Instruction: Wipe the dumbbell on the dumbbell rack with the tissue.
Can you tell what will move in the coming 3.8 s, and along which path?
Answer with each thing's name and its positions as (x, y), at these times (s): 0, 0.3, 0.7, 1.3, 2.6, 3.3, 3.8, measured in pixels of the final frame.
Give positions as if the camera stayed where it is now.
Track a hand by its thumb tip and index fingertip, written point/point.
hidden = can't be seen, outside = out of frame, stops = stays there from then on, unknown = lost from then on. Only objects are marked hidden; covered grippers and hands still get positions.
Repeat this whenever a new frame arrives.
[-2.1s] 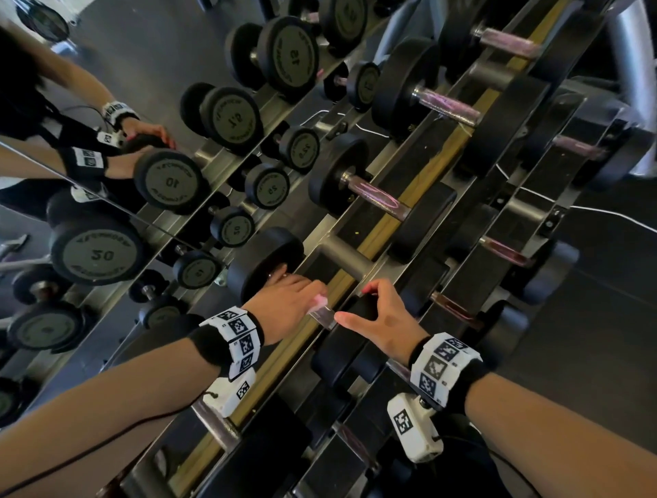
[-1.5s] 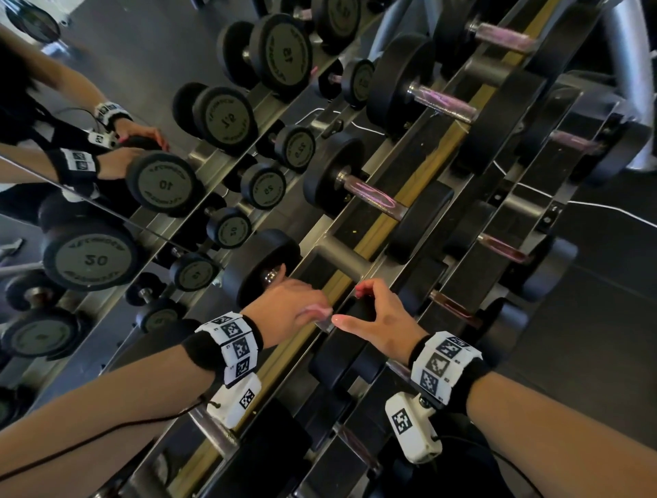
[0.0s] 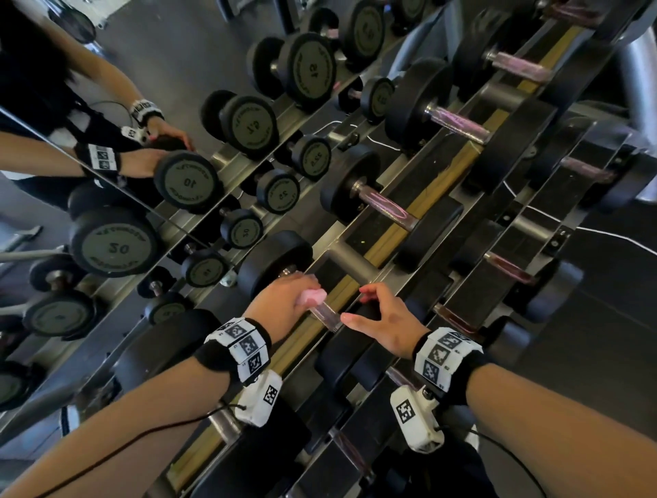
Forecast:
pink tissue: (312, 298) (292, 321) (286, 309) (299, 315) (309, 313) (315, 322) (296, 299)
left hand: (314, 301)/(320, 284) (297, 311)/(301, 304) (285, 296)/(283, 296) (297, 310)/(294, 303) (317, 318)/(306, 304) (316, 325)/(319, 312) (292, 300)/(291, 291)
right hand: (345, 319)/(357, 292) (344, 319)/(358, 296) (343, 320)/(357, 302) stops

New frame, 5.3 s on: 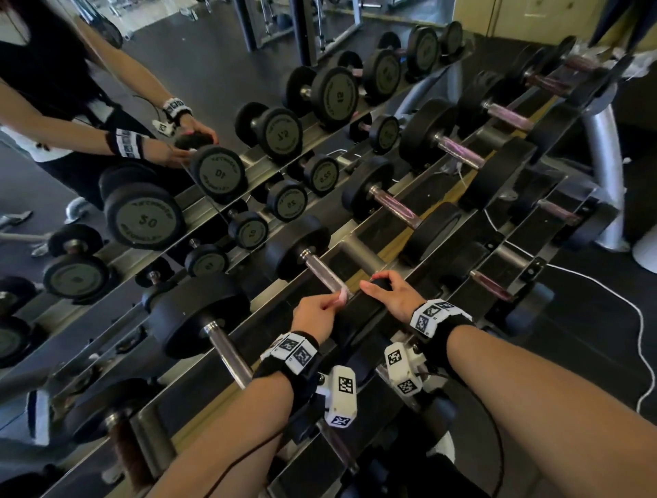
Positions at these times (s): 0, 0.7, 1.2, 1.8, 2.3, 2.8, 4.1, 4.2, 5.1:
pink tissue: (341, 297) (374, 257) (381, 215) (379, 191) (399, 215) (400, 211) (393, 199) (389, 191) (399, 202)
left hand: (346, 293)/(351, 298) (375, 244)/(377, 239) (376, 207)/(377, 208) (380, 186)/(386, 197) (402, 210)/(404, 209) (402, 211)/(403, 210) (393, 197)/(395, 189) (391, 191)/(394, 184) (394, 200)/(402, 199)
right hand: (359, 284)/(370, 281) (405, 238)/(402, 235) (426, 212)/(423, 204) (431, 216)/(437, 211) (430, 216)/(434, 209) (433, 210)/(432, 205) stops

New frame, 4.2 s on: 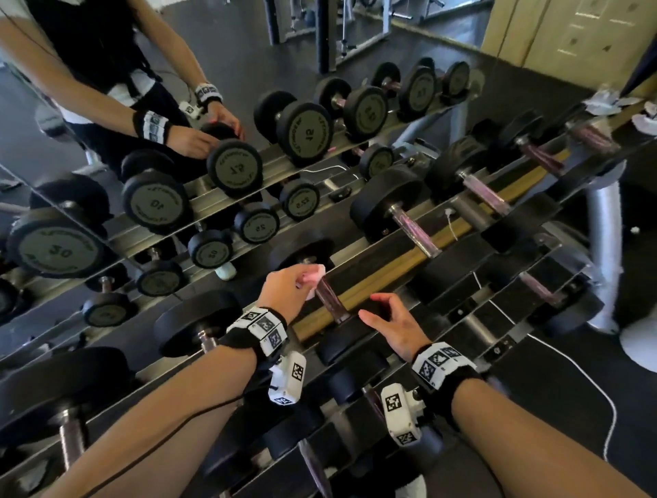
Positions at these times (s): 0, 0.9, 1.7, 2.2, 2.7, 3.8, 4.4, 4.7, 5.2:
pink tissue: (313, 276) (326, 288) (322, 285) (317, 280) (322, 283) (330, 282) (337, 309) (319, 276) (330, 295)
left hand: (314, 278)/(322, 268) (319, 286)/(332, 284) (319, 282)/(330, 274) (306, 293)/(322, 263) (313, 288)/(331, 274) (329, 326)/(352, 303) (329, 300)/(349, 299) (320, 303)/(341, 290) (330, 310)/(334, 286)

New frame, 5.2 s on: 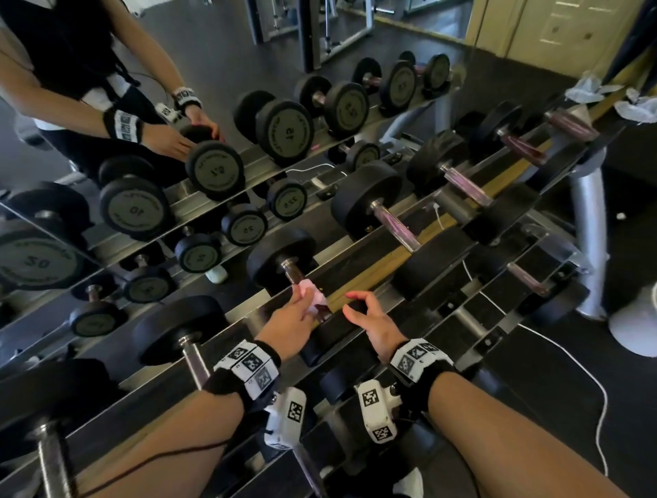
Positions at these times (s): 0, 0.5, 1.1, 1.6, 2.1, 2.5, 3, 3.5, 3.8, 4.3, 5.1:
pink tissue: (311, 295) (291, 296) (288, 282) (303, 300) (290, 287) (296, 298) (290, 291) (297, 298) (302, 301) (294, 290) (310, 305)
left hand: (312, 310)/(315, 286) (291, 303)/(292, 290) (287, 276)/(282, 275) (305, 305)/(301, 295) (285, 275)/(287, 278) (296, 291)/(296, 289) (292, 289)/(289, 279) (294, 298)/(294, 285) (300, 299)/(308, 297) (294, 289)/(296, 280) (311, 311)/(316, 303)

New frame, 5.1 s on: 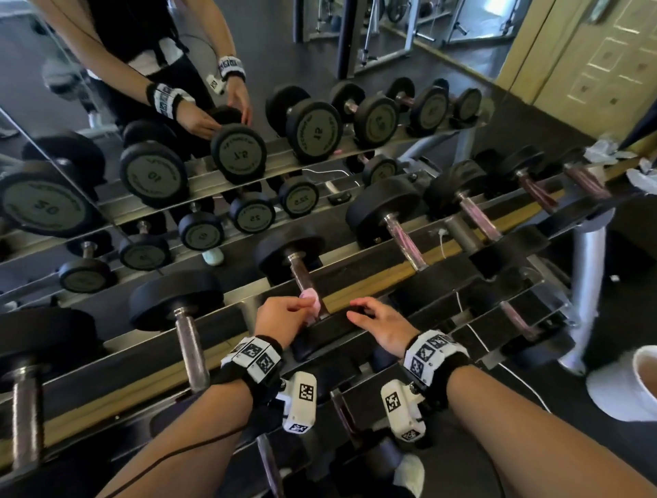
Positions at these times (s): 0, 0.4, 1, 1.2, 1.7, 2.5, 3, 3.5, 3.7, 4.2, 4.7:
pink tissue: (310, 302) (361, 272) (398, 241) (393, 237) (398, 239) (408, 256) (412, 227) (414, 237) (419, 242) (420, 242) (413, 234)
left hand: (310, 308)/(316, 301) (353, 267)/(363, 261) (397, 243)/(402, 238) (392, 235)/(397, 228) (398, 239)/(402, 239) (413, 249)/(417, 248) (401, 230)/(409, 232) (411, 243)/(417, 239) (414, 242)/(422, 243) (417, 238)/(432, 234) (409, 262)/(433, 255)
right hand: (349, 314)/(347, 306) (400, 266)/(397, 261) (449, 261)/(447, 253) (451, 260)/(450, 252) stops

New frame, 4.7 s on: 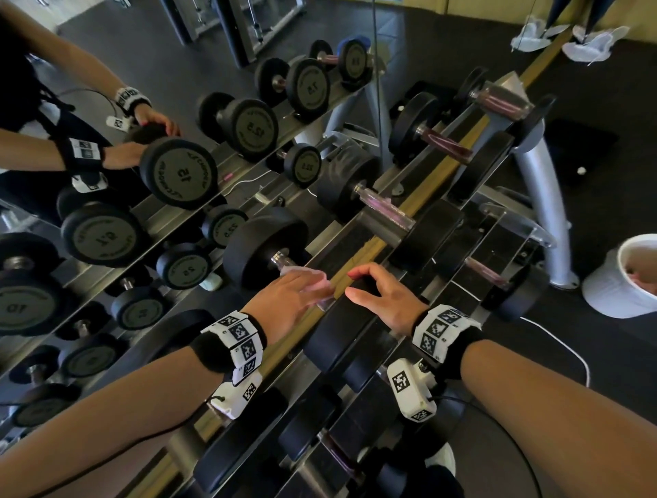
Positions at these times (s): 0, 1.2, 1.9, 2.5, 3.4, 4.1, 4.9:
pink tissue: (303, 272) (310, 286) (290, 269) (286, 305) (279, 270) (285, 290) (295, 298)
left hand: (310, 307)/(334, 287) (284, 313)/(319, 283) (276, 311)/(298, 265) (290, 311)/(299, 289) (284, 272)/(277, 264) (278, 285)/(277, 275) (293, 296)/(302, 294)

